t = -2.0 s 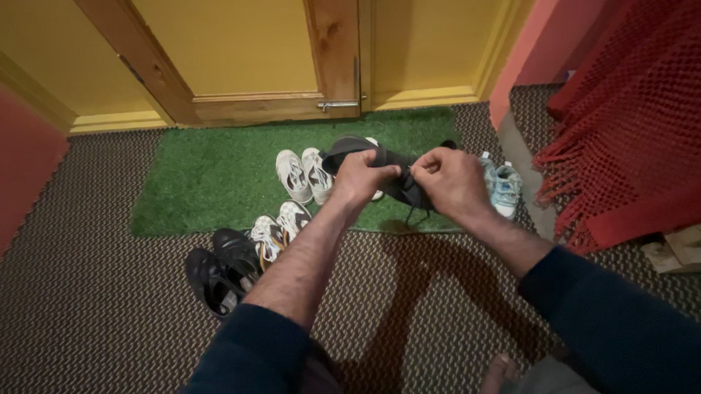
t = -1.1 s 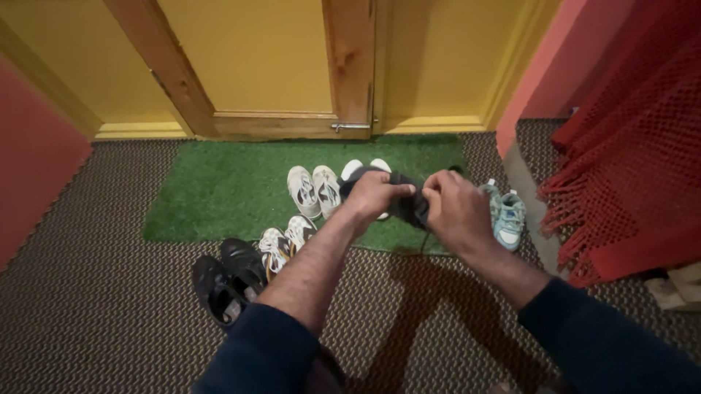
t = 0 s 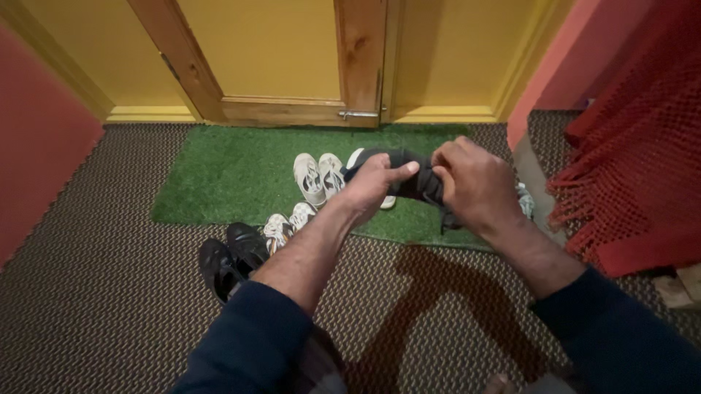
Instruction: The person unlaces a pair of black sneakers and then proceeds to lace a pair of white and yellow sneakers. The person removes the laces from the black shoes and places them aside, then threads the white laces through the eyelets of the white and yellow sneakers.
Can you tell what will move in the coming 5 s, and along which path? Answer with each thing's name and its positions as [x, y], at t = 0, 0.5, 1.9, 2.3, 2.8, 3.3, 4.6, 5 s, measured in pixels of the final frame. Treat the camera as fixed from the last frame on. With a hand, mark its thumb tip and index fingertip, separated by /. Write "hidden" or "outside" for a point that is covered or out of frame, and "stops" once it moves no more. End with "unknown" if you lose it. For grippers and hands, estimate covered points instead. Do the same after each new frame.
black knit sneaker: [416, 181] [420, 171] [410, 200] [421, 214] [419, 214] [445, 262] [423, 233] [431, 211]
left hand: [416, 166]/[424, 170] [424, 151]/[434, 155] [418, 187]/[414, 187] [416, 202]/[416, 199] [424, 206]/[424, 200] [449, 256]/[440, 239] [422, 203]/[401, 210] [409, 195]/[413, 194]
right hand: [435, 170]/[442, 162] [444, 159]/[449, 150] [422, 183]/[429, 179] [421, 193]/[424, 186] [425, 194]/[431, 188] [487, 130]/[484, 132] [514, 132]/[510, 118] [462, 157]/[459, 154]

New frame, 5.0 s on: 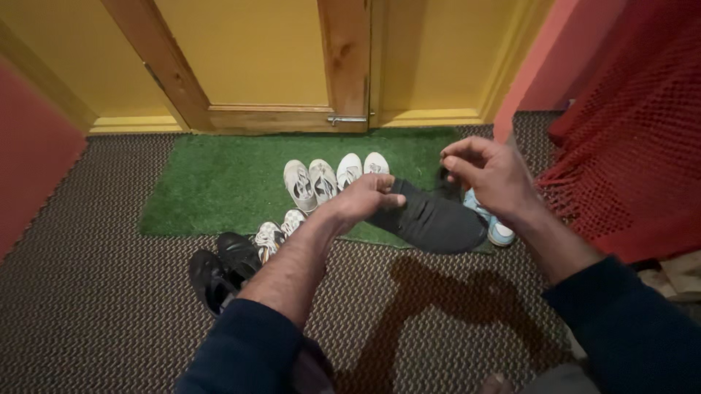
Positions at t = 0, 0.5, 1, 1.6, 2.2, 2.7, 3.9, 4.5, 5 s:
black knit sneaker: [422, 217] [417, 208] [417, 223] [421, 237] [397, 186] [401, 191] [407, 183] [413, 182] [420, 174]
left hand: [400, 201]/[404, 200] [394, 204]/[394, 194] [401, 217]/[411, 206] [396, 221]/[403, 199] [382, 197]/[384, 166] [394, 199]/[397, 173] [400, 185]/[395, 158] [405, 187]/[407, 168] [408, 179]/[412, 163]
right hand: [450, 163]/[447, 160] [438, 175]/[435, 172] [413, 193]/[411, 184] [433, 174]/[433, 176] [430, 173]/[429, 168] [412, 201]/[418, 195] [418, 193]/[418, 186] [418, 191]/[423, 187] [415, 181]/[420, 175]

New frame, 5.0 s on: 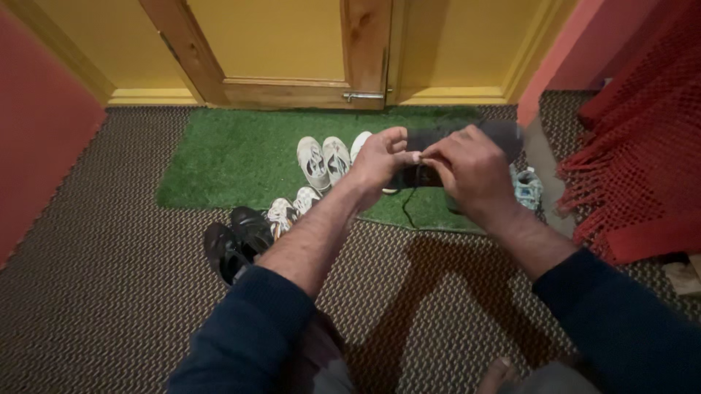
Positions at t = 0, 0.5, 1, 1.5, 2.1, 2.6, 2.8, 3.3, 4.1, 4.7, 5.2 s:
black knit sneaker: [430, 153] [413, 189] [440, 225] [444, 250] [423, 192] [413, 164] [412, 166] [382, 186] [402, 198] [403, 197] [410, 192]
left hand: [417, 158]/[421, 142] [410, 165]/[412, 170] [422, 199]/[432, 197] [420, 246]/[438, 231] [422, 178]/[402, 175] [393, 140]/[389, 153] [392, 140]/[388, 144] [373, 158]/[367, 167] [395, 161]/[384, 178] [398, 165]/[386, 175] [402, 168]/[404, 172]
right hand: [425, 160]/[430, 153] [416, 187]/[420, 177] [413, 178]/[417, 175] [484, 120]/[486, 122] [395, 219]/[415, 227] [413, 191]/[425, 194] [412, 194]/[423, 201] [493, 144]/[475, 131] [456, 177]/[453, 179] [515, 110]/[504, 112] [427, 180]/[420, 167]

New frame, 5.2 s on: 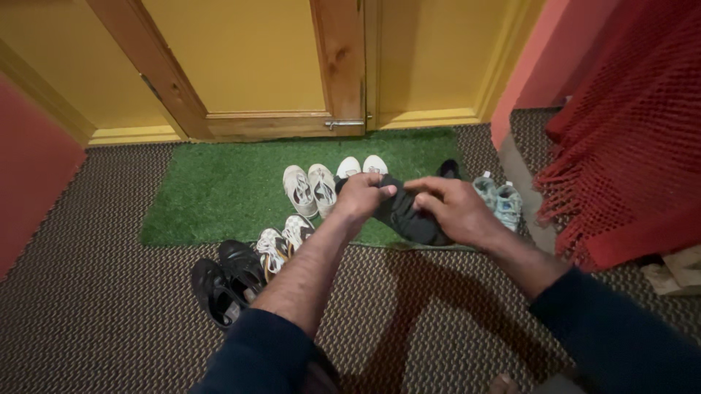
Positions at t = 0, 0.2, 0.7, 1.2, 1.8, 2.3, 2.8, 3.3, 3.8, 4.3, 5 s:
black knit sneaker: [403, 211] [401, 211] [403, 211] [409, 216] [403, 205] [414, 223] [414, 221] [428, 270] [393, 252] [409, 237] [409, 234]
left hand: [395, 188]/[397, 191] [398, 189]/[398, 193] [400, 195]/[396, 190] [406, 195]/[399, 188] [403, 188]/[398, 196] [413, 200]/[409, 207] [405, 195]/[402, 206] [425, 257]/[428, 240] [391, 237]/[394, 235] [402, 218]/[401, 220] [406, 223]/[407, 224]
right hand: [419, 200]/[412, 187] [416, 198]/[417, 193] [417, 207]/[419, 213] [418, 202]/[419, 209] [419, 197]/[422, 190] [412, 199]/[423, 187] [414, 203]/[418, 195] [451, 146]/[448, 154] [441, 160]/[438, 164] [410, 180]/[408, 183] [401, 194]/[400, 193]

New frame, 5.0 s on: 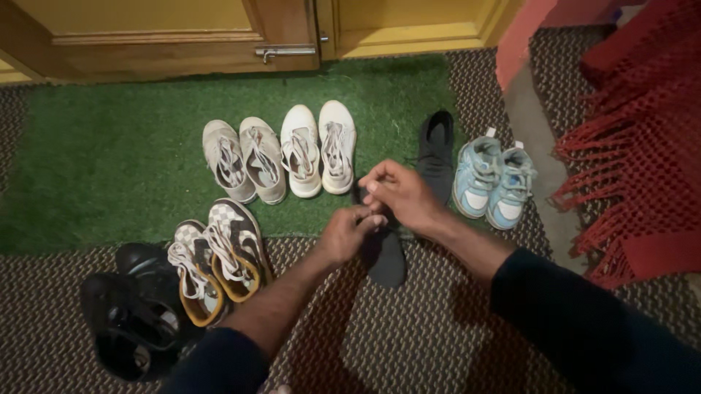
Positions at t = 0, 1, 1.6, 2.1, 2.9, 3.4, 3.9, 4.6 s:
black knit sneaker: [382, 239] [376, 243] [376, 239] [375, 239] [377, 235] [374, 229] [314, 221] [337, 248]
left hand: [378, 221]/[379, 218] [373, 225]/[385, 216] [368, 224]/[365, 221] [360, 227]/[359, 225] [379, 221]/[371, 218] [363, 205]/[358, 206] [323, 218]/[317, 215] [323, 231]/[326, 223]
right hand: [369, 184]/[368, 180] [397, 204]/[389, 198] [410, 209]/[410, 207] [429, 202]/[432, 200] [398, 202]/[400, 202] [385, 212]/[382, 217] [349, 228]/[347, 230] [352, 229]/[348, 221]

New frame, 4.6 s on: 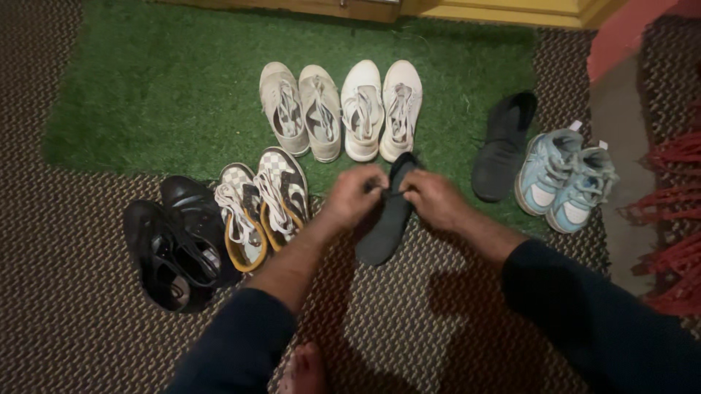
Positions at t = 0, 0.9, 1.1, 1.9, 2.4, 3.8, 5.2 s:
black knit sneaker: [389, 212] [391, 209] [391, 209] [398, 203] [423, 187] [467, 128] [463, 146]
white and yellow checkered sneaker: [285, 197] [285, 197] [285, 197] [285, 197] [285, 197] [285, 197] [387, 225]
left hand: [379, 193]/[383, 185] [390, 194]/[383, 187] [386, 197]/[382, 192] [387, 218]/[379, 189] [415, 192]/[404, 174] [472, 182]/[442, 137] [335, 170]/[326, 180]
right hand: [407, 197]/[405, 188] [400, 196]/[399, 191] [410, 193]/[412, 186] [416, 217]/[424, 236] [421, 195]/[439, 187] [494, 196]/[494, 187] [408, 239]/[409, 248]

